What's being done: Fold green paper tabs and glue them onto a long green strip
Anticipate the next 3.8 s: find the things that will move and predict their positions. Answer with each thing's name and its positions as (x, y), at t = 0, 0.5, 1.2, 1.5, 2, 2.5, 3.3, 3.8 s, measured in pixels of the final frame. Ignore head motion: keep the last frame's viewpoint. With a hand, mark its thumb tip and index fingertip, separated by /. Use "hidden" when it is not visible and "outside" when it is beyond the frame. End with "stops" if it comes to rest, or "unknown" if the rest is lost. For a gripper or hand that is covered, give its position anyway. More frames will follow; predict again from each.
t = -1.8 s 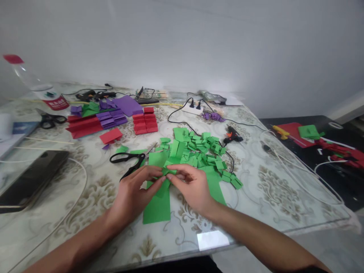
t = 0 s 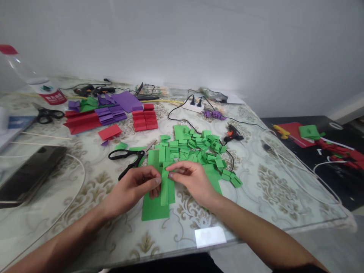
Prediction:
creased green paper piece: (167, 178) (165, 181) (164, 182) (165, 184) (166, 183) (166, 188) (164, 190) (163, 192)
left hand: (164, 178)/(161, 186) (163, 179)/(160, 187) (163, 174)/(160, 184) (162, 176)/(160, 185) (159, 178)/(157, 186) (159, 177)/(157, 185) (152, 183)/(164, 185) (153, 182)/(166, 185)
right hand: (167, 175)/(166, 171) (166, 178)/(162, 177) (165, 178)/(161, 174) (165, 176)/(162, 174) (164, 177)/(162, 169) (165, 175)/(164, 171) (163, 181)/(160, 176) (162, 186)/(162, 180)

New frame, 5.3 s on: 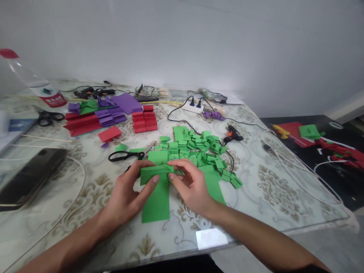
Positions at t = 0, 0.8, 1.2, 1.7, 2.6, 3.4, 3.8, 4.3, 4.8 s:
creased green paper piece: (159, 173) (155, 170) (153, 177) (151, 180) (153, 185) (152, 180) stops
left hand: (156, 177)/(154, 168) (147, 174)/(148, 170) (150, 175)/(156, 171) (155, 178)/(159, 174) (155, 180)/(163, 177) (154, 177)/(159, 175) (156, 176)/(161, 177) (158, 177)/(162, 175) (157, 175)/(159, 171)
right hand: (170, 174)/(167, 165) (167, 175)/(168, 164) (166, 176)/(162, 170) (166, 178)/(164, 176) (166, 176)/(167, 173) (163, 177)/(165, 174) (164, 177)/(162, 174) (166, 175)/(160, 170) (164, 179)/(159, 169)

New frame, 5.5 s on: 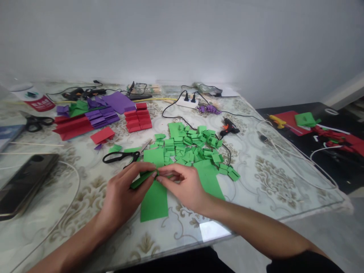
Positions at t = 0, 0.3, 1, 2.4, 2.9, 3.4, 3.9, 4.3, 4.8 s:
creased green paper piece: (144, 179) (144, 179) (159, 191) (162, 205) (166, 199) (164, 197) (164, 199) (158, 188) (158, 195)
left hand: (152, 174)/(154, 170) (153, 174)/(155, 171) (151, 176)/(157, 179) (149, 191)/(154, 194) (153, 196)/(157, 189) (152, 186)/(158, 186) (151, 204)/(159, 189) (150, 188)/(157, 181) (143, 196)/(154, 192)
right hand: (156, 178)/(156, 171) (160, 176)/(157, 172) (163, 182)/(160, 179) (158, 199)/(160, 191) (160, 192)/(162, 183) (157, 192)/(162, 183) (160, 186)/(161, 179) (157, 183)/(160, 176) (163, 183)/(161, 183)

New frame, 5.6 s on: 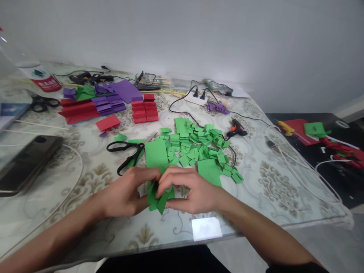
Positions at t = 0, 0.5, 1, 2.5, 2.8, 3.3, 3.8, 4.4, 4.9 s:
creased green paper piece: (158, 197) (158, 199) (159, 193) (168, 183) (168, 183) (169, 192) (169, 193) (170, 200) (170, 197)
left hand: (154, 194)/(155, 196) (149, 191)/(155, 191) (147, 189)/(153, 188) (155, 187)/(164, 178) (154, 185)/(163, 177) (157, 190)/(168, 186) (158, 193)/(168, 189) (158, 195)/(167, 195) (156, 189)/(164, 193)
right hand: (164, 205)/(159, 201) (161, 202)/(164, 202) (171, 188)/(166, 197) (176, 183)/(168, 180) (176, 180)/(167, 181) (174, 169)/(170, 186) unknown

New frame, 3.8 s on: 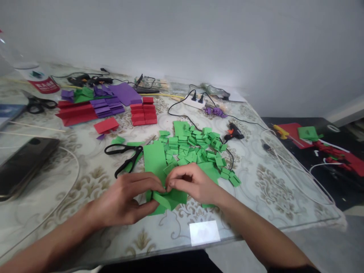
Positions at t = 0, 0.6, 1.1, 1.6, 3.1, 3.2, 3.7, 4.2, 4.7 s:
creased green paper piece: (167, 196) (168, 203) (168, 200) (168, 199) (162, 171) stops
left hand: (156, 196)/(167, 193) (156, 199)/(165, 198) (154, 193)/(163, 197) (155, 193)/(160, 196) (159, 178)/(156, 179) (159, 175)/(157, 177) (160, 172)/(152, 170) (162, 176)/(158, 169) (163, 173)/(153, 173)

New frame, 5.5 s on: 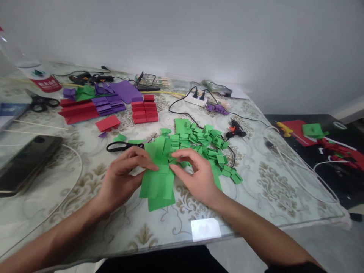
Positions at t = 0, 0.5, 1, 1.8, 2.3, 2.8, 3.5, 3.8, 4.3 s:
creased green paper piece: (159, 171) (162, 172) (162, 171) (159, 172) (161, 172) (159, 174) (172, 167) (169, 168) (166, 171)
left hand: (152, 167)/(157, 170) (153, 164)/(158, 163) (163, 166)/(157, 174) (163, 170)/(165, 170) (164, 171)/(165, 171) (163, 172)/(164, 172) (156, 161)/(155, 167) (159, 166)/(156, 175) (161, 167)/(159, 172)
right hand: (172, 165)/(173, 158) (164, 167)/(171, 173) (164, 164)/(170, 175) (164, 169)/(167, 174) (165, 169)/(167, 173) (161, 171)/(168, 173) (170, 161)/(185, 170) (167, 164)/(180, 172) (165, 164)/(178, 174)

